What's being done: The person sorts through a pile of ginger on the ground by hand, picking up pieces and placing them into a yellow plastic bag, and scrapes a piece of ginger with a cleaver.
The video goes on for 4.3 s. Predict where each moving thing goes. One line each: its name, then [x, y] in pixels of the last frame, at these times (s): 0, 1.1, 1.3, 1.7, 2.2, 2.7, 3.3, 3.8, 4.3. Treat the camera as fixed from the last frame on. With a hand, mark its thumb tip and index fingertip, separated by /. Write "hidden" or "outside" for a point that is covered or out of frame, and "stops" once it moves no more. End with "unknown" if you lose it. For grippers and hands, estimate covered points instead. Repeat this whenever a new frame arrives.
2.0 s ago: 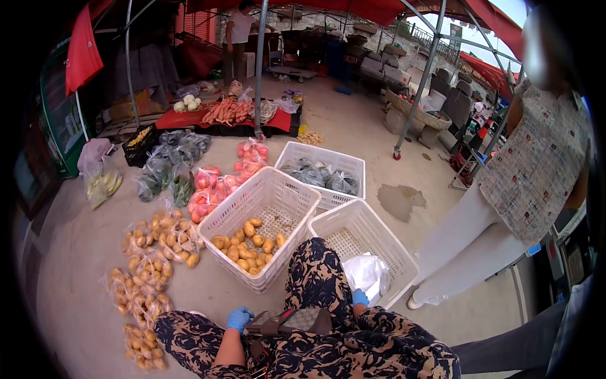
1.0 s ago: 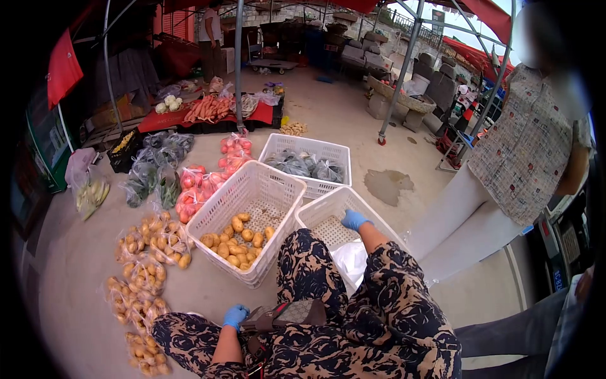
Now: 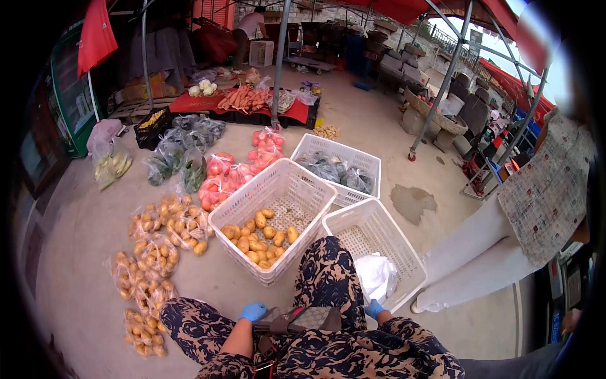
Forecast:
right hand: [359, 307]/[372, 303] [364, 297]/[367, 298] stops

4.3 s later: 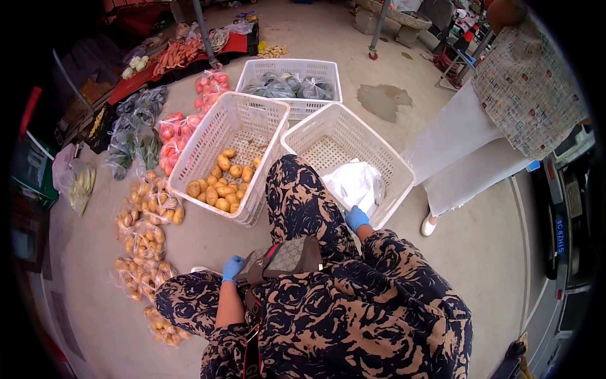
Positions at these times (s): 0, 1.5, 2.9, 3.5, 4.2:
left hand: [244, 262]/[242, 263] [137, 315]/[129, 318] [244, 345]/[239, 359] [145, 249]/[128, 262] [231, 333]/[224, 349]
right hand: [346, 211]/[354, 212] [323, 186]/[331, 183] [325, 203]/[333, 197] [326, 206]/[333, 201] [279, 227]/[283, 219]

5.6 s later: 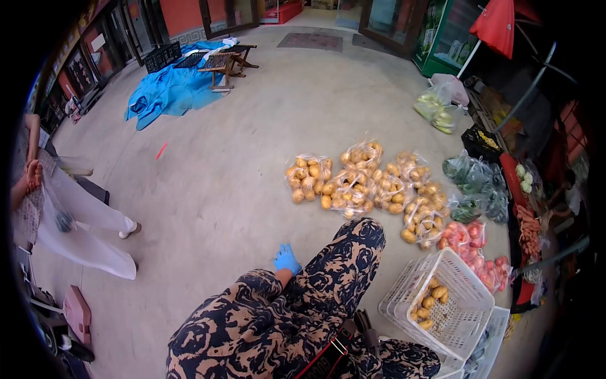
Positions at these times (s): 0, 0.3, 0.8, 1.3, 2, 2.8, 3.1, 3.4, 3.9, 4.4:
left hand: [299, 264]/[286, 245] [299, 266]/[287, 247] [296, 268]/[288, 255] [338, 261]/[336, 249] [436, 232]/[441, 230] [422, 239]/[422, 241] [418, 237]/[421, 240] [429, 242]/[432, 246] [431, 251]/[433, 255] [431, 252]/[434, 256]
right hand: [352, 319]/[356, 316] [359, 326]/[362, 324] outside outside outside outside outside outside stops

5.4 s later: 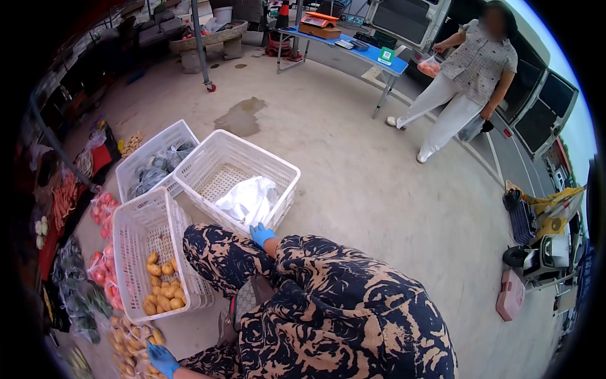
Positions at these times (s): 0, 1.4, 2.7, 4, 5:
left hand: [148, 351]/[147, 342] outside stops
right hand: [254, 236]/[250, 226] [241, 226]/[245, 221] [257, 224]/[249, 216] [265, 225]/[259, 214] [261, 223]/[254, 214]

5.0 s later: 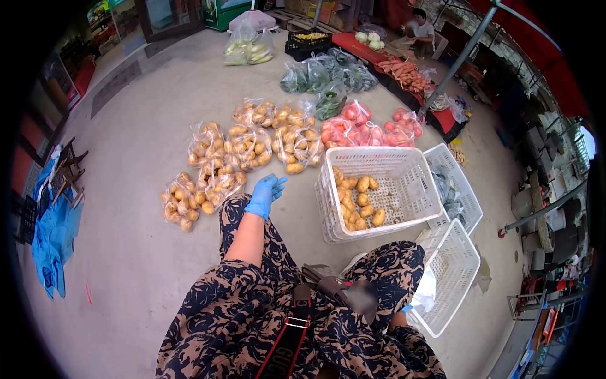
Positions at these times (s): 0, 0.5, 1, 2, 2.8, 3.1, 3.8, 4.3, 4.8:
white plastic crate with white bags: [443, 275] [443, 275] [443, 283] [423, 323] [423, 324] [423, 319] [425, 321] [442, 291] [442, 291]
left hand: [275, 176]/[277, 176] [271, 179]/[270, 175] [272, 179]/[279, 178] [310, 191]/[310, 192] [326, 200]/[322, 198] [346, 213]/[333, 209] [337, 216]/[331, 214] [337, 200]/[331, 197] [334, 184]/[334, 186]
right hand: [400, 305]/[409, 299] [399, 301]/[407, 295] [402, 296]/[412, 295] [383, 357]/[383, 363] [376, 349]/[374, 357] [371, 341]/[368, 350] [366, 343]/[366, 351] [430, 227]/[431, 226] [330, 212]/[336, 214]

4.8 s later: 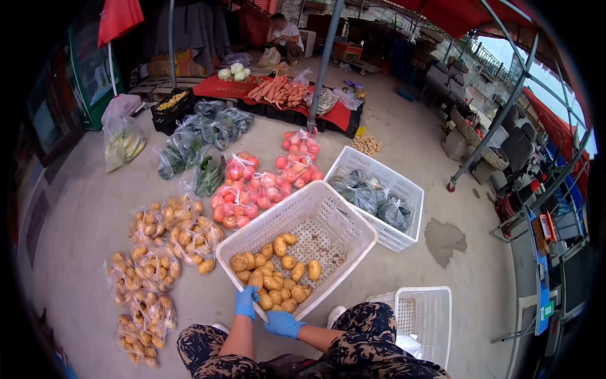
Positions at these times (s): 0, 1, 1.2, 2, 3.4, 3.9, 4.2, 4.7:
white plastic crate of potatoes: [296, 250] [301, 260] [302, 261] [289, 267] [290, 270] [287, 272] [287, 273] [280, 270]
white plastic crate with white bags: [419, 327] [419, 327] [419, 327] [419, 327] [408, 341] [433, 330] [443, 321] [437, 318]
left hand: [251, 287]/[253, 287] [262, 292]/[263, 292] [263, 288]/[265, 288] [240, 303]/[243, 304] [225, 320]/[227, 315] [226, 318]/[227, 314] [226, 321]/[226, 318] [220, 318]/[224, 319]
right hand: [264, 324]/[271, 318] [283, 335]/[287, 329] [285, 335]/[288, 329] [258, 345]/[262, 341] outside [393, 368]/[388, 365] [423, 365]/[423, 365] [410, 360]/[412, 363]

